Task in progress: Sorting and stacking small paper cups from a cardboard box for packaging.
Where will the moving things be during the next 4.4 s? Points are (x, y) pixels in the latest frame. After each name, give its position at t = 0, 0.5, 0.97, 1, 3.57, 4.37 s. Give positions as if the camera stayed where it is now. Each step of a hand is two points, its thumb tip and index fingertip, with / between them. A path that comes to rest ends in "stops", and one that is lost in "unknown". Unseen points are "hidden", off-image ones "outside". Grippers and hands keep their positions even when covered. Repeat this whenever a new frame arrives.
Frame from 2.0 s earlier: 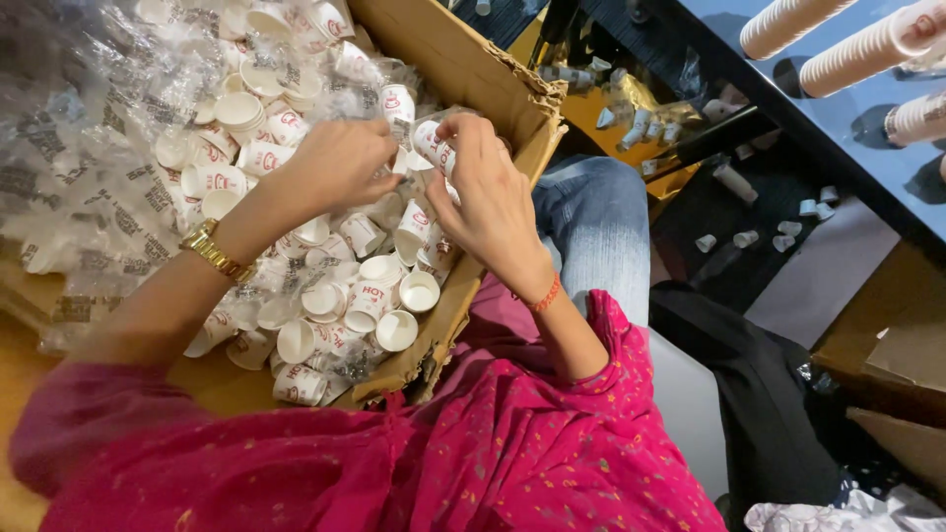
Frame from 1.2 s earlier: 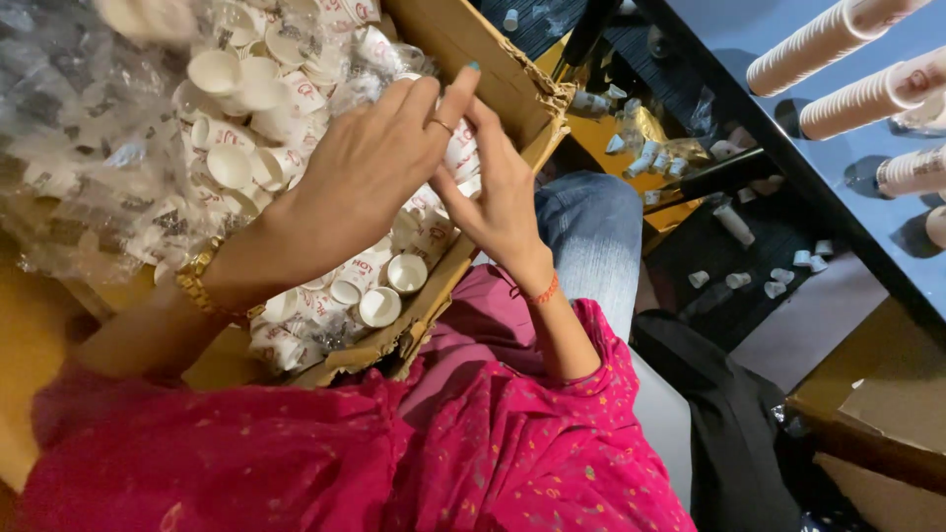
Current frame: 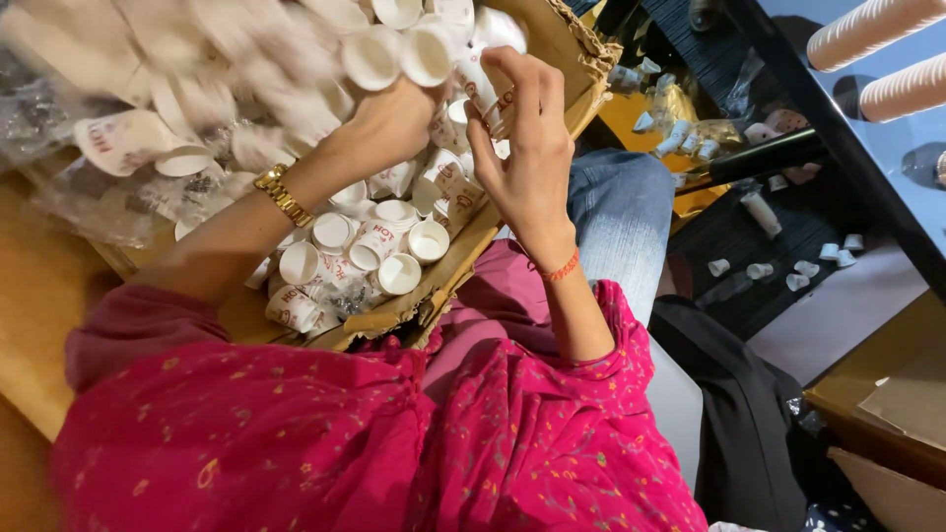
short stack of small paper cups: (485, 89) (482, 100) (488, 137) (490, 138) (477, 117) (509, 122)
left hand: (429, 125)/(423, 115) (432, 89)/(431, 39) (443, 124)/(504, 53) (446, 126)/(507, 55) (403, 17)/outside (489, 119)/(461, 82)
right hand: (478, 118)/(496, 51) (465, 117)/(489, 58) (454, 139)/(486, 86) (454, 140)/(489, 82) (453, 120)/(494, 89) (479, 147)/(557, 75)

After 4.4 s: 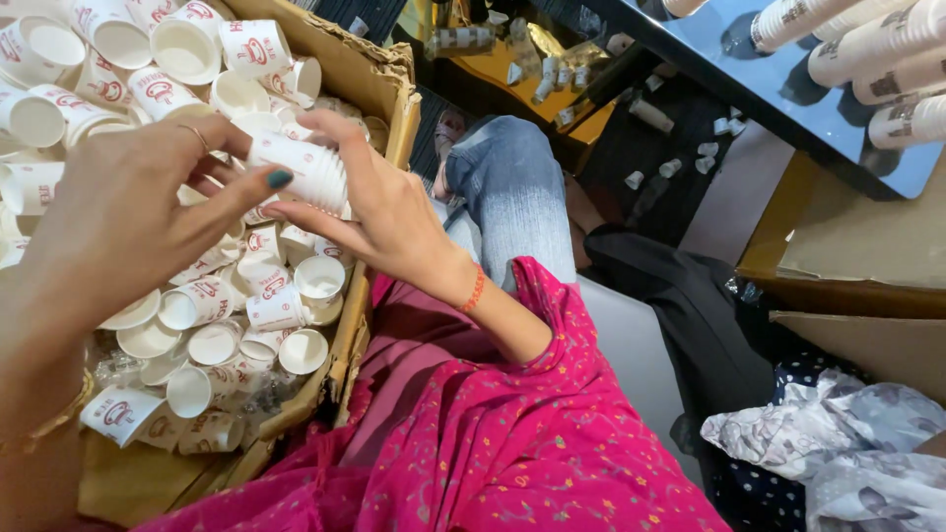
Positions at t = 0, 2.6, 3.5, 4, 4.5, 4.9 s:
left hand: (275, 179)/(234, 154) (265, 190)/(230, 132) outside unknown
right hand: (283, 209)/(316, 109) outside (668, 21)/(694, 13) (563, 152)/(574, 141) (645, 148)/(654, 140) (676, 125)/(682, 112)

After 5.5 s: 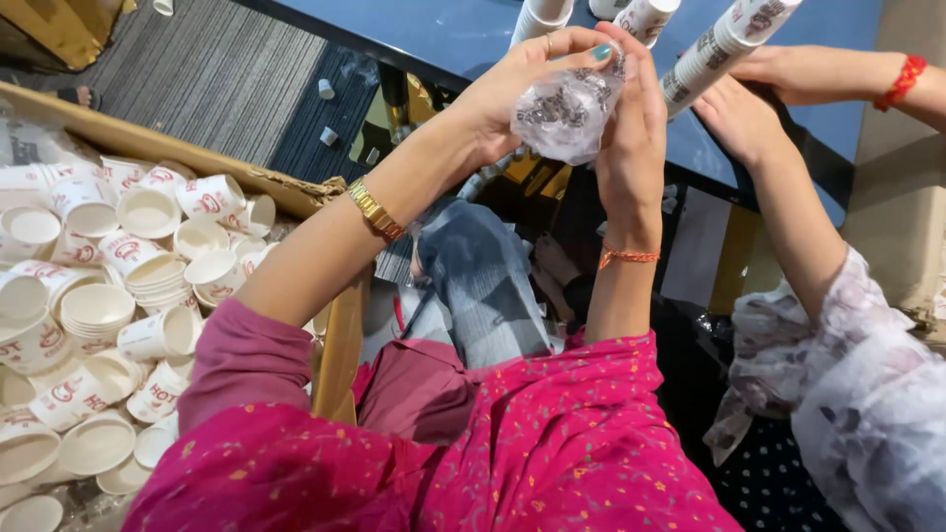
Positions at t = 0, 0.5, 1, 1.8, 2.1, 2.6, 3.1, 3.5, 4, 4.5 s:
tall stack of paper cups: (541, 19) (541, 19) (535, 44) (547, 45) (519, 24) (531, 27) (533, 30) (532, 22) (536, 33) (538, 29)
clear printed plastic sleeve: (566, 109) (592, 27) (558, 7) (555, 21) outside outside (543, 7) outside (544, 11) (540, 20)
left hand: (595, 55)/(615, 47) (540, 11)/(539, 3) outside (520, 21)/outside (480, 15)/outside outside (506, 4)/outside (504, 0)/outside (510, 10)/(519, 0) (498, 68)/(501, 32)
right hand: (621, 68)/(614, 28) (616, 10)/(627, 5) outside (572, 46)/(561, 31) (548, 99)/(551, 85) (496, 123)/(520, 117) (550, 57)/(564, 34) (550, 49)/(553, 32) (556, 54)/(562, 38) (532, 92)/(541, 79)

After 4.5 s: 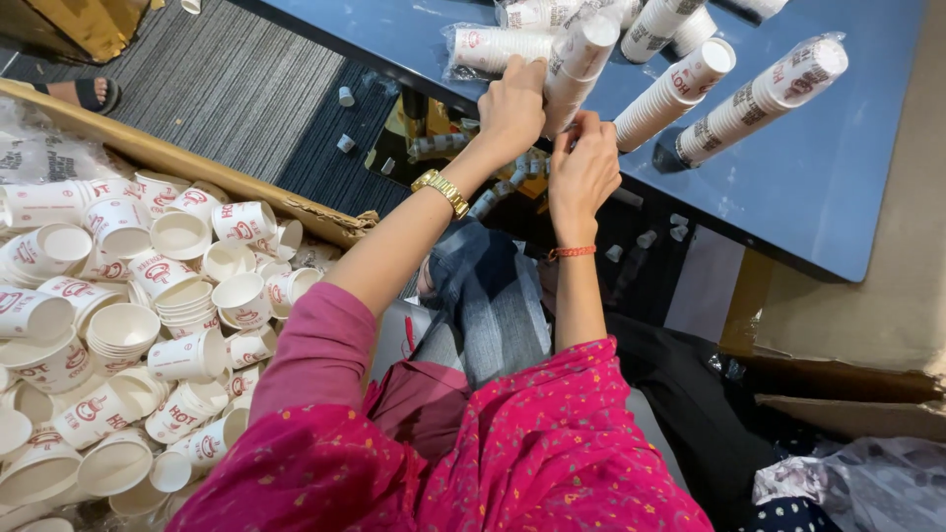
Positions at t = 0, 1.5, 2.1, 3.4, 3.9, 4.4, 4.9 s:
tall stack of paper cups: (578, 72) (586, 58) (615, 60) (612, 84) (606, 81) (608, 115) (596, 126)
clear printed plastic sleeve: (581, 65) (586, 58) (615, 60) (613, 84) (606, 81) (608, 106) (597, 121)
left hand: (536, 105)/(542, 72) (563, 128)/(552, 95) (589, 109)/(557, 65) (576, 101)/(569, 56) (584, 111)/(555, 77) (604, 114)/(578, 168) (568, 185)/(619, 117)
right hand: (568, 131)/(577, 120) (539, 147)/(569, 133) (549, 155)/(568, 130) (457, 223)/(462, 183) (485, 200)/(507, 161) (589, 147)/(634, 125) (602, 158)/(622, 153)

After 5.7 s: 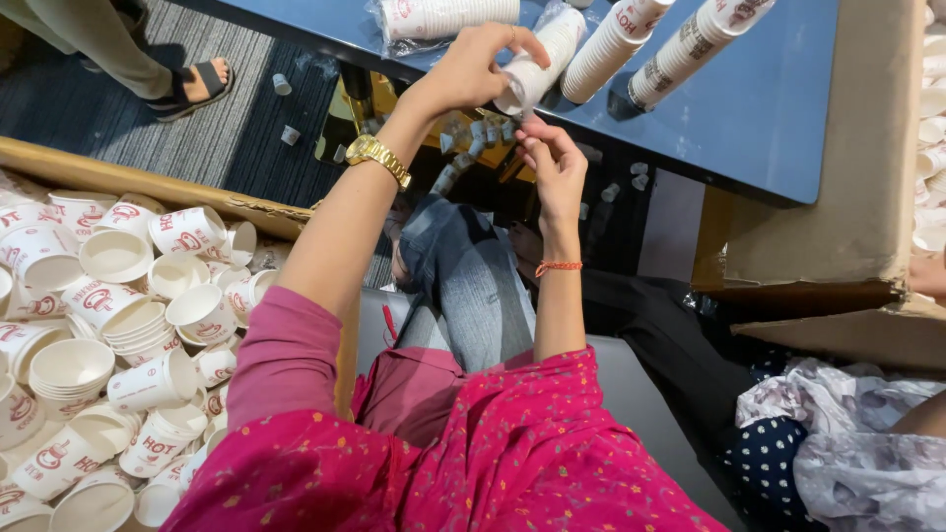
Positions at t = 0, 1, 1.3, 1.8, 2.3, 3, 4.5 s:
tall stack of paper cups: (541, 59) (543, 42) (547, 52) (533, 62) (559, 57) (555, 43) outside
clear printed plastic sleeve: (541, 59) (543, 42) (547, 52) (533, 62) (559, 57) (555, 43) outside
left hand: (500, 77)/(542, 59) (541, 105)/(528, 82) (534, 85)/(526, 79) (537, 67)/(514, 77) (542, 103)/(541, 27) (534, 85)/(527, 37) (549, 74)/outside
right hand: (536, 135)/(534, 123) (534, 100)/(556, 89) (542, 92)/(555, 95) (540, 100)/(552, 95) (545, 89)/(556, 90) (523, 113)/(559, 75) (437, 223)/(437, 215)

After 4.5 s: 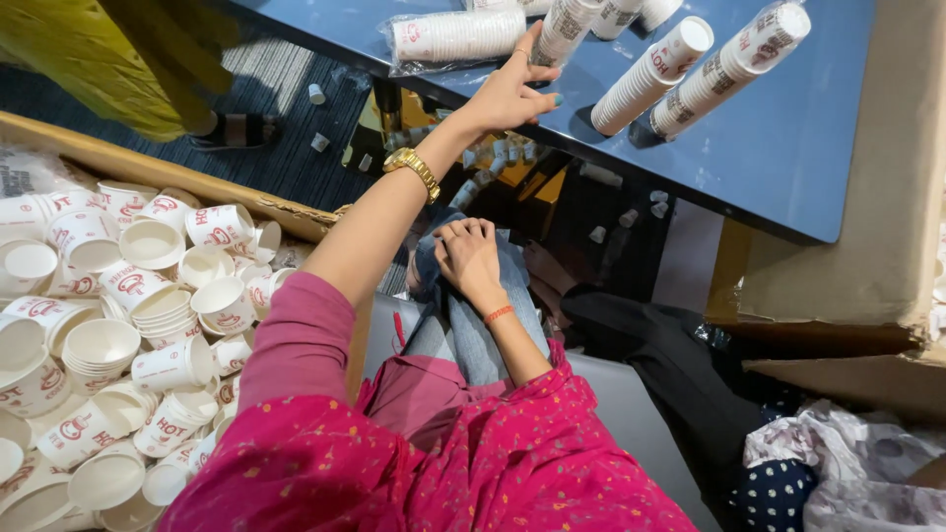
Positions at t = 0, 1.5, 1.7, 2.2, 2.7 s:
tall stack of paper cups: (568, 27) outside outside outside outside
clear printed plastic sleeve: (568, 27) outside outside outside outside
small white paper cup: hidden hidden hidden (56, 274) (51, 329)
left hand: (551, 102)/(534, 18) (505, 78)/(506, 60) (496, 72)/(495, 61) (503, 85)/(497, 77) (500, 93)/(496, 88)
right hand: (437, 243)/(437, 235) (36, 308)/outside (71, 353)/outside (94, 323)/(60, 291) (46, 321)/(19, 298)

